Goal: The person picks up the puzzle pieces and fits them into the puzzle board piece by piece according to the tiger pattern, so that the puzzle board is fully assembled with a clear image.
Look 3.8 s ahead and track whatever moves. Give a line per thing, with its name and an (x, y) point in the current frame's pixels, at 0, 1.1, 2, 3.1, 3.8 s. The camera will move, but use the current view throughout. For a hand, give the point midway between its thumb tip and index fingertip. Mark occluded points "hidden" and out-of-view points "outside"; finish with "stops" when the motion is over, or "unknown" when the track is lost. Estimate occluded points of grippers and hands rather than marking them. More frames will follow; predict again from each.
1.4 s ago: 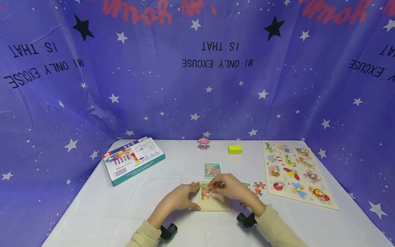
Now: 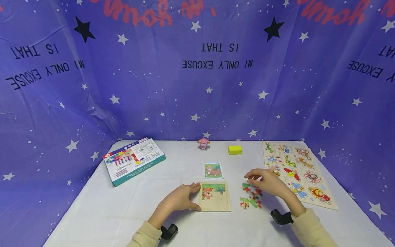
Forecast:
orange tiger body puzzle piece: hidden (260, 186) (260, 184) (248, 186) (235, 189)
right hand: (247, 181) (259, 186) (261, 186) (248, 188) (236, 191)

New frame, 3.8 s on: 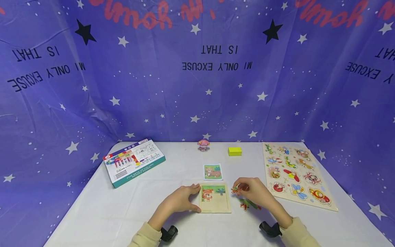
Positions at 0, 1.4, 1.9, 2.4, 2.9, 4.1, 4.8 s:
orange tiger body puzzle piece: (235, 190) (216, 194) (213, 194) (214, 195) stops
right hand: (235, 192) (213, 195) (210, 195) (210, 196) (211, 196) (212, 199) (211, 200)

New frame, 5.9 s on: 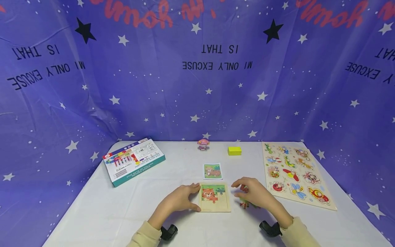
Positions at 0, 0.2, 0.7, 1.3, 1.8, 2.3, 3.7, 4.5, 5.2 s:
orange and green tiger tail puzzle piece: (257, 193) (257, 193) (257, 193) (257, 194) (257, 194) (256, 193) (256, 191) (250, 190) (241, 189)
right hand: (233, 193) (239, 192) (251, 193) (257, 197) (256, 197) (255, 195) (256, 191) (251, 189) (237, 189)

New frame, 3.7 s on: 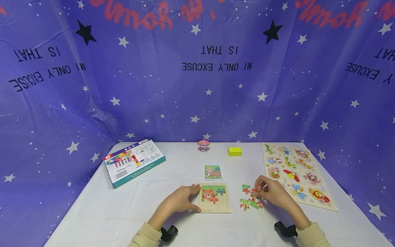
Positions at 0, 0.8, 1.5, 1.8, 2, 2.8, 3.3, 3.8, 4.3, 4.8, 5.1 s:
orange and green tiger tail puzzle piece: (256, 191) (250, 191) (241, 190) (235, 193) (231, 194) (221, 196) stops
right hand: (257, 191) (251, 190) (237, 190) (232, 193) (229, 194) (221, 196) stops

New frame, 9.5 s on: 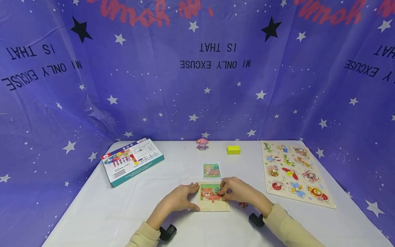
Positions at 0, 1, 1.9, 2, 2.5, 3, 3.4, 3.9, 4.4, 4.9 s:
green corner puzzle piece with paws: (243, 205) (243, 205) (243, 205) (243, 205) (243, 205) (243, 203) (242, 200) (235, 198) (216, 201) (205, 201)
right hand: (219, 198) (219, 198) (220, 196) (222, 194) (237, 201) (241, 206) (241, 205) (232, 201) (214, 199) (202, 201)

